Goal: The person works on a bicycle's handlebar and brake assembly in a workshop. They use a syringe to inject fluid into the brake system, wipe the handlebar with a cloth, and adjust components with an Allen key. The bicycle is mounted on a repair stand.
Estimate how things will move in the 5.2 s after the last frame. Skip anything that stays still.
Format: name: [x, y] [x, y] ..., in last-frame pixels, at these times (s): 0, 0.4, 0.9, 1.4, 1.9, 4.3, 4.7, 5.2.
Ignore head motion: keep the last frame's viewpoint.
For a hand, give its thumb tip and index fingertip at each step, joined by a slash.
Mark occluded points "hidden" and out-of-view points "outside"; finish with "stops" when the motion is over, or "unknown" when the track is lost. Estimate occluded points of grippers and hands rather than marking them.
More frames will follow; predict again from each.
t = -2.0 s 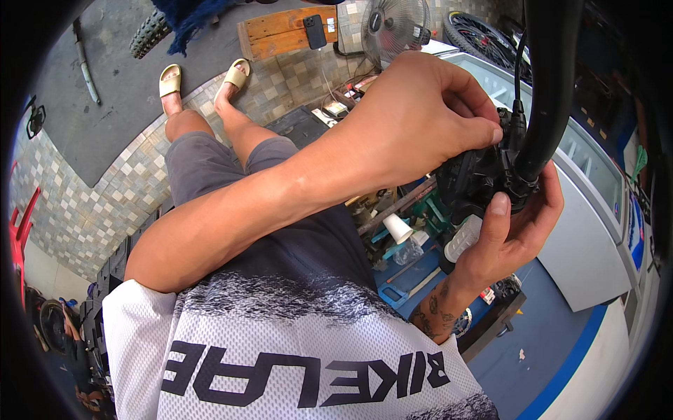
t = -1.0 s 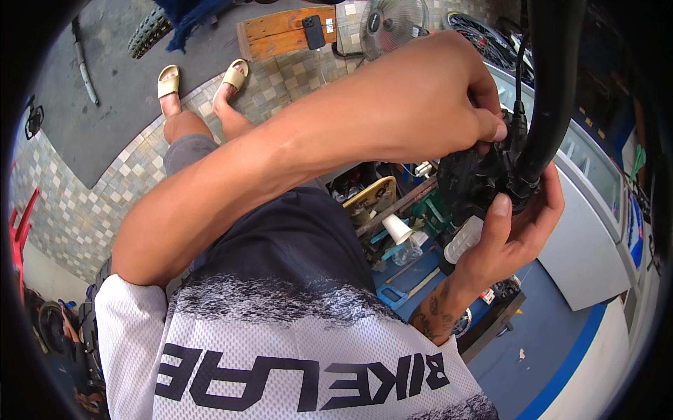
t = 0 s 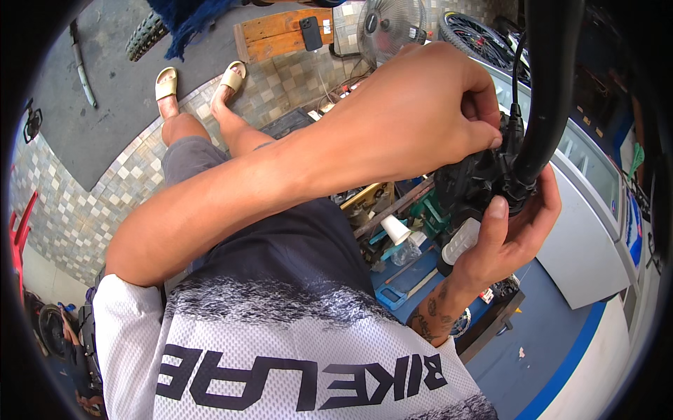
dark blue cloth: [189, 19] [189, 19] [189, 19] [189, 19] [189, 19] [300, 359] [163, 357] [251, 357]
left hand: [488, 136]/[477, 127] [489, 133]/[478, 126] [490, 136]/[472, 128] [223, 78]/[237, 93] [262, 85]/[249, 93] outside [260, 406]/[224, 375] [233, 402]/[232, 347]
right hand: [495, 189]/[541, 160] [497, 190]/[541, 161] [489, 188]/[541, 156] [510, 215]/[541, 181] [477, 181]/[511, 135] outside/[228, 385] [161, 409]/[190, 383] [241, 347]/[249, 329]

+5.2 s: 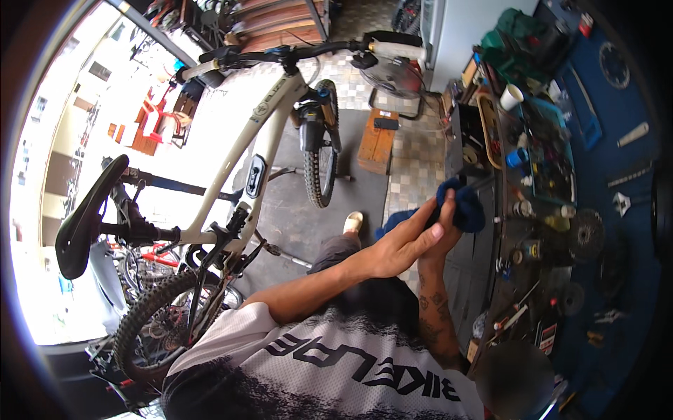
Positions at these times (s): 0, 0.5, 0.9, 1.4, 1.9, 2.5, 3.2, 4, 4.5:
dark blue cloth: [457, 210] [422, 182] [403, 165] [289, 55] [337, 90] [280, 61] stops
left hand: [435, 227]/[430, 204] [381, 181]/[393, 187] [395, 170]/[395, 135] [283, 17]/[281, 14] [329, 58]/[336, 43] [266, 33]/[262, 29] [342, 75]/[339, 66] [325, 39]/[312, 50] [326, 43]/[315, 54]
right hand: [436, 200]/[441, 193] [396, 170]/[406, 162] [431, 158]/[391, 147] [415, 190]/[403, 182] [458, 242]/[454, 234] [463, 240]/[462, 233] [444, 294]/[442, 293] [440, 332]/[440, 331] [479, 319]/[480, 317]

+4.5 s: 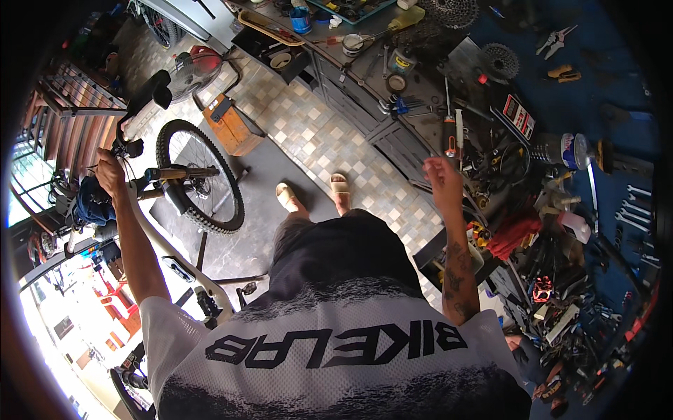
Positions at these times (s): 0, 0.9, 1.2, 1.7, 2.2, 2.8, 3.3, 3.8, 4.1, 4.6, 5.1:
silver Allen key: hidden [438, 95] [242, 185] [163, 199] [132, 173] [134, 168] [134, 169] [130, 168] stops
left hand: [102, 148]/[110, 157] [208, 214]/[213, 212] [227, 188]/[245, 187] [155, 188]/[175, 180] [140, 179]/[136, 174] [138, 174]/[130, 171] [137, 181]/[128, 171] [130, 181]/[123, 169] [131, 183]/[124, 169] [134, 163]/[132, 170] [130, 166]/[134, 175]
right hand: [427, 165]/[427, 162] [428, 112]/[430, 106] [238, 185]/[236, 176] [170, 192]/[158, 191] [132, 165]/[119, 166] [132, 135]/[128, 131] [133, 133]/[129, 130] [132, 132]/[129, 130] [133, 133]/[130, 132] [134, 131]/[130, 131] [111, 152]/[131, 143]

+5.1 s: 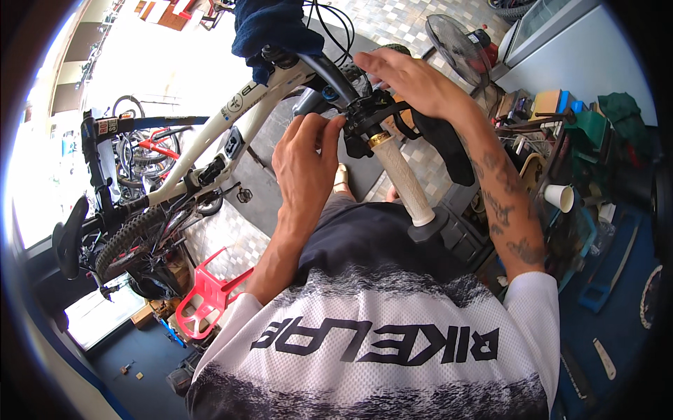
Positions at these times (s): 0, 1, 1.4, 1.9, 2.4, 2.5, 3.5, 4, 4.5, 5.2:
silver Allen key: [343, 118] [346, 146] [342, 141] [327, 114] [324, 124] [324, 124] [339, 129] [340, 123] [334, 124] [333, 123]
left hand: [338, 121]/[327, 129] [343, 125]/[339, 129] [344, 127]/[335, 122] [305, 114]/[302, 117] [307, 125]/[305, 132] [308, 126]/[306, 133] [322, 123]/[337, 139] [330, 133]/[328, 135] [320, 133]/[325, 140] [322, 136]/[318, 129]
right hand: [356, 67]/[375, 72] [333, 68]/[365, 54] [336, 67]/[368, 55] [339, 66]/[369, 55] [338, 64]/[372, 51] [338, 64]/[372, 52] [345, 61]/[363, 45] [348, 58]/[367, 40] [346, 62]/[365, 45] [341, 57]/[366, 43]

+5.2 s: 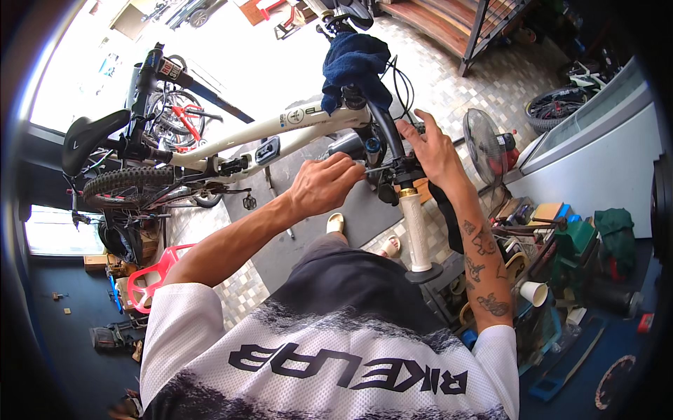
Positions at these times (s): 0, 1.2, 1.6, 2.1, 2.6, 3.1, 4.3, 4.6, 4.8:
silver Allen key: [373, 169] [428, 151] [423, 156] [423, 157] [426, 149] [427, 150] [444, 141] [439, 143] [444, 146]
black bicycle handlebar with cream grips: [366, 94] [368, 76] [373, 84] [376, 87] stops
left hand: [360, 176]/[360, 169] [418, 147]/[427, 145] [417, 149]/[423, 148] [416, 150]/[421, 149] [430, 145]/[427, 138] [438, 135]/[444, 134] [433, 151]/[438, 152] [432, 156]/[435, 148] [429, 160]/[436, 157]
right hand: [402, 120]/[420, 116] [435, 187]/[452, 182] [439, 187]/[458, 187] [435, 188]/[454, 188] stops

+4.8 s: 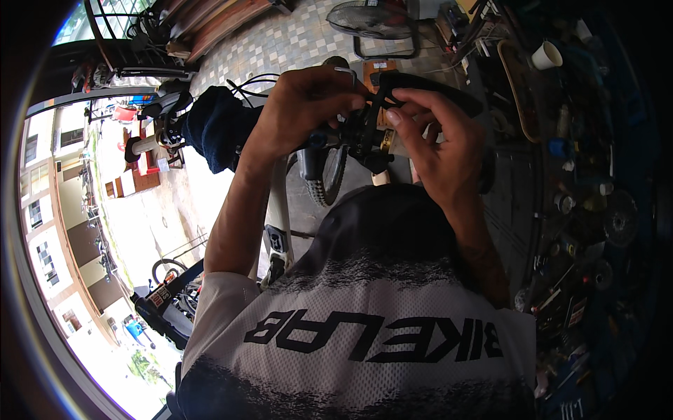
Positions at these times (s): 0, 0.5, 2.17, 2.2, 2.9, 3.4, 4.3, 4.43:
silver Allen key: [349, 75] [347, 75] [482, 250] [490, 254] [538, 278] hidden hidden hidden
brake bleed syringe: hidden hidden [565, 331] [565, 331] [557, 299] [554, 288] [602, 308] [600, 317]
black bicycle handlebar with cream grips: [248, 129] [248, 129] [275, 129] stops
left hand: [358, 101]/[358, 89] [355, 104]/[343, 99] [492, 268]/[484, 257] [500, 273]/[491, 264] [535, 281]/[528, 276] [466, 260]/[461, 260] [478, 253]/[476, 251] [487, 262]/[485, 260]
right hand: [389, 114]/[399, 93] [390, 113]/[398, 91] [473, 284]/[489, 286] [481, 290]/[495, 292] [538, 291]/[543, 290] [548, 290]/[552, 288] [611, 330]/[610, 336] [610, 332]/[605, 343]

